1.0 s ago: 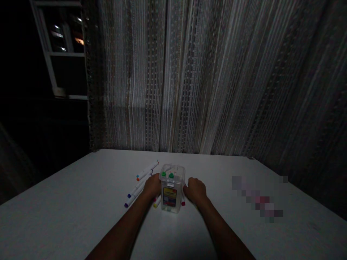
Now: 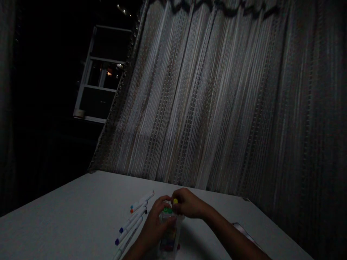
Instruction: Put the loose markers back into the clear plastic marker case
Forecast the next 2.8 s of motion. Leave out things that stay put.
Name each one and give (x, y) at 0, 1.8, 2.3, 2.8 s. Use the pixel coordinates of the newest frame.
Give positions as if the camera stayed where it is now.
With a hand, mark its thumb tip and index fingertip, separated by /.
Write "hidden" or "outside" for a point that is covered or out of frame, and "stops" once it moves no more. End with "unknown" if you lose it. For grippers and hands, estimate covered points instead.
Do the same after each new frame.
clear plastic marker case: (170, 231) (169, 237) (171, 239) (171, 233)
white marker with yellow caps: (175, 207) hidden hidden (180, 222)
left hand: (173, 216)/(172, 210) (170, 241)/(166, 219) (172, 244)/(169, 221) unknown
right hand: (175, 207)/(172, 207) (164, 229)/(165, 214) (163, 230)/(166, 212) (199, 219)/(199, 228)

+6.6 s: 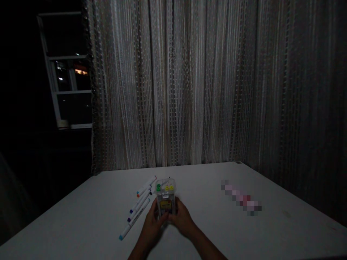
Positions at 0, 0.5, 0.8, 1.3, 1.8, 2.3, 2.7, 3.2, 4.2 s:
white marker with yellow caps: (171, 193) (171, 189) (170, 185) (169, 194) stops
white marker with yellow caps: (168, 193) (167, 188) (166, 184) (164, 192) stops
left hand: (168, 210)/(164, 196) (164, 207)/(164, 196) (161, 205)/(162, 196) (165, 210)/(161, 195) stops

